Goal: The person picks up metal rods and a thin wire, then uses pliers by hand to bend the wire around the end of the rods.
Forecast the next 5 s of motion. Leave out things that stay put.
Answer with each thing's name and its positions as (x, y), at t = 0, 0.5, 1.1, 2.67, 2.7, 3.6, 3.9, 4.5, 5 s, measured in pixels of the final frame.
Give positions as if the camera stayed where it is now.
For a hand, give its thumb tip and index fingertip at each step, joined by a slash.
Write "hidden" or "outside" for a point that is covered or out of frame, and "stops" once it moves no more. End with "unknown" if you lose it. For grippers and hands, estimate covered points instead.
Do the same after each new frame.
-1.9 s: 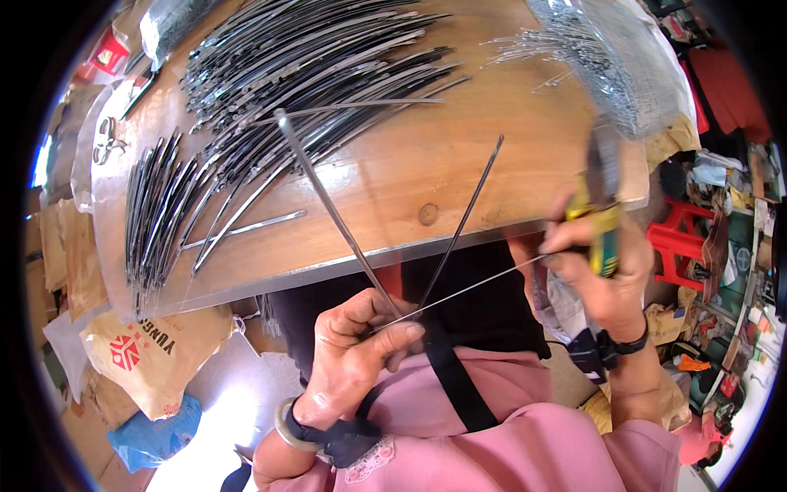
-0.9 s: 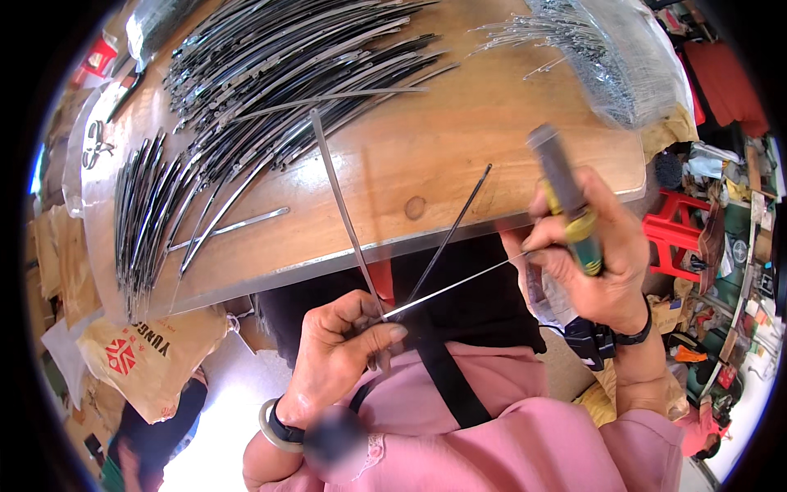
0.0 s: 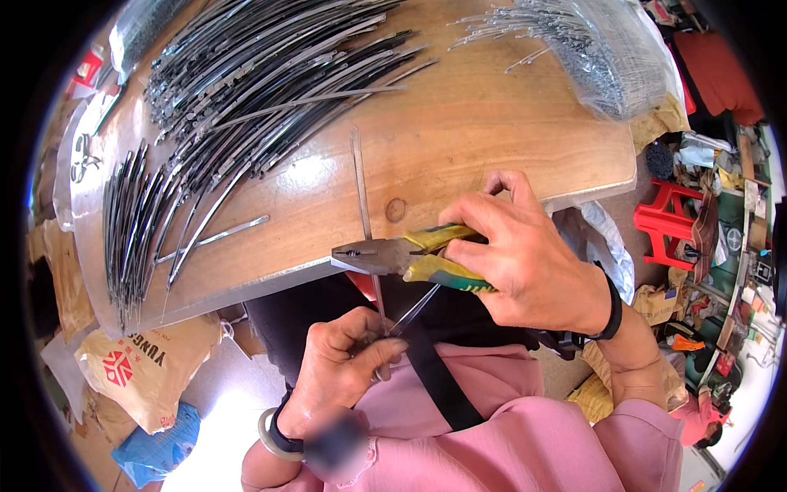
pliers with yellow-green handles: (416, 258) (396, 304) (452, 307) (422, 208) (423, 208) (581, 50) (624, 55) (667, 153) (638, 152)
pair of thin metal rods: (369, 240) (379, 247) (420, 311) (170, 243) (170, 241) hidden hidden hidden hidden
pair of thin metal rods: hidden hidden hidden hidden hidden hidden (317, 99) (328, 186) (326, 229)
thin silver wire: (416, 307) (374, 364) (389, 299) hidden hidden hidden hidden hidden hidden
thin silver wire: hidden hidden hidden hidden hidden hidden hidden (565, 198) (450, 272)
left hand: (397, 351)/(398, 340) (411, 306)/(416, 310) (380, 318)/(386, 312) (153, 292)/(137, 272) (155, 292)/(139, 273) (201, 142)/(200, 127) (236, 174)/(223, 180) (354, 319)/(362, 263) (379, 306)/(371, 294)
right hand: (482, 280)/(463, 256) (466, 307)/(453, 290) (475, 348)/(467, 309) (423, 259)/(421, 219) (424, 260)/(423, 219) (593, 80)/(608, 64) (628, 88)/(638, 70) (629, 194)/(619, 182) (585, 225)/(581, 206)

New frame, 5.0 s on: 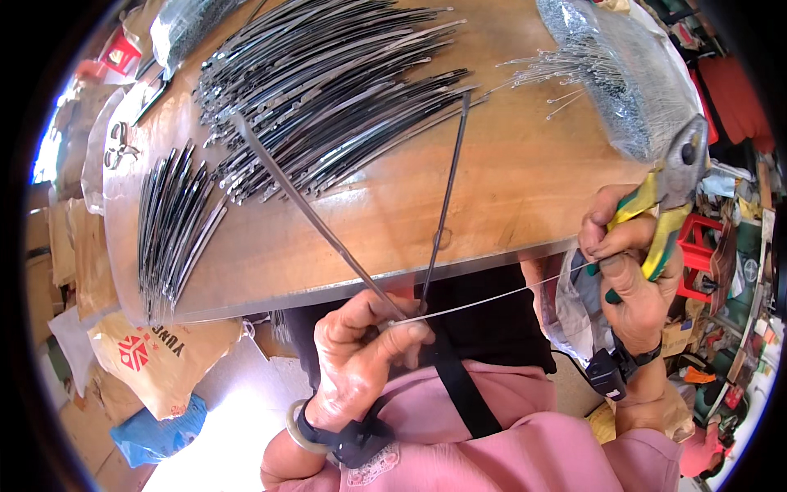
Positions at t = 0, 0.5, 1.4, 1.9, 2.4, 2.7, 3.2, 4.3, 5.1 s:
pliers with yellow-green handles: (658, 203) (501, 236) (454, 288) (524, 302) (428, 327) (544, 184) (626, 166) (666, 201) (549, 227)
pair of thin metal rods: (381, 252) (406, 250) (441, 238) (439, 270) (373, 317) (213, 305) (222, 246) stops
pair of thin metal rods: hidden hidden hidden hidden hidden hidden hidden (376, 256) (406, 252)
thin silver wire: (489, 299) (463, 292) (391, 368) hidden hidden hidden hidden hidden hidden
thin silver wire: hidden hidden hidden hidden hidden hidden hidden (511, 314) (471, 307)
left hand: (420, 324)/(414, 313) (421, 341)/(417, 340) (436, 323)/(453, 302) (420, 306)/(434, 305) (370, 330)/(370, 326) (216, 320)/(216, 313) (328, 195)/(324, 184) (411, 355)/(421, 316) (420, 341)/(424, 334)
right hand: (607, 265)/(605, 248) (529, 267)/(528, 246) (508, 309)/(495, 289) (516, 344)/(530, 310) (477, 360)/(477, 330) (564, 222)/(571, 194) (610, 192)/(621, 172) (623, 273)/(615, 249) (510, 299)/(513, 281)

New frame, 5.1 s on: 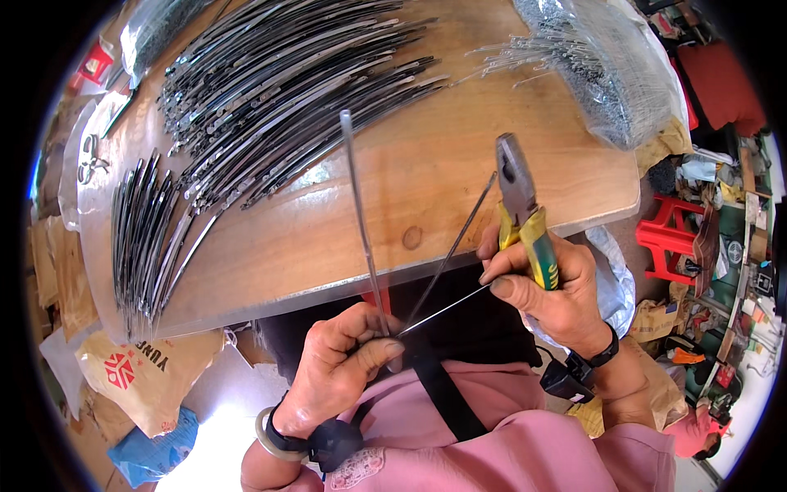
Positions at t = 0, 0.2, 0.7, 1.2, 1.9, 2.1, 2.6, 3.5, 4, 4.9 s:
pliers with yellow-green handles: (525, 219) (474, 267) (432, 265) (409, 307) (467, 304) (441, 317) (391, 285) (523, 88) (701, 138) (662, 179)
pair of thin metal rods: (375, 252) (393, 249) (390, 227) (401, 244) (446, 289) (429, 291) (257, 221) (223, 247) (219, 252) (212, 261)
pair of thin metal rods: hidden hidden hidden hidden hidden hidden hidden hidden (323, 153) (318, 259)
thin silver wire: (446, 306) (437, 317) (419, 317) (378, 363) hidden hidden hidden hidden hidden hidden
thin silver wire: hidden hidden hidden hidden hidden hidden hidden hidden (628, 174) (478, 285)
left hand: (396, 344)/(400, 336) (402, 351)/(405, 345) (381, 341)/(398, 321) (406, 327)/(414, 317) (385, 318)/(370, 317) (375, 313)/(359, 310) (270, 232)/(286, 233) (214, 286)/(200, 263) (250, 196)/(248, 182) (374, 342)/(368, 309)
right hand: (486, 296)/(489, 277) (481, 307)/(483, 280) (488, 290)/(476, 269) (475, 313)/(461, 292) (477, 358)/(473, 310) (466, 357)/(469, 318) (390, 350)/(404, 314) (563, 116)/(561, 88) (665, 190)/(664, 167) (609, 251)/(613, 224)

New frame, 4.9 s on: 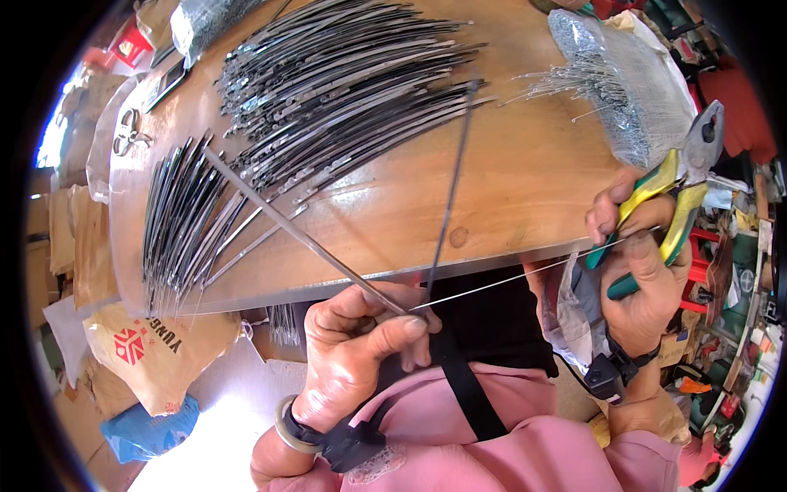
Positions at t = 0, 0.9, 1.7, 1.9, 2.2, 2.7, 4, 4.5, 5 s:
pliers with yellow-green handles: (670, 191) (507, 257) (461, 281) (455, 289) (519, 286) (439, 318) (526, 148) (732, 127) (630, 186)
pair of thin metal rods: (375, 246) (395, 220) (460, 206) (449, 226) (433, 272) (394, 283) hidden (256, 243) (256, 243)
pair of thin metal rods: hidden hidden hidden hidden hidden hidden (373, 158) (397, 160) (324, 208)
thin silver wire: (523, 274) (463, 297) (370, 373) (383, 369) hidden hidden hidden hidden hidden
thin silver wire: hidden hidden hidden hidden hidden hidden hidden (624, 152) (565, 233)
left hand: (421, 326)/(417, 296) (418, 323)/(420, 321) (426, 311)/(451, 295) (447, 316)/(455, 317) (410, 312)/(420, 309) (373, 312)/(366, 320) (311, 197)/(307, 186) (348, 269)/(350, 260) (347, 314)/(372, 261)
right hand: (628, 248)/(631, 227) (516, 283)/(522, 261) (516, 299)/(506, 277) (507, 307)/(504, 288) (501, 344)/(511, 299) (480, 349)/(482, 319) (586, 160)/(597, 147) (715, 152)/(708, 137) (613, 217)/(606, 216)

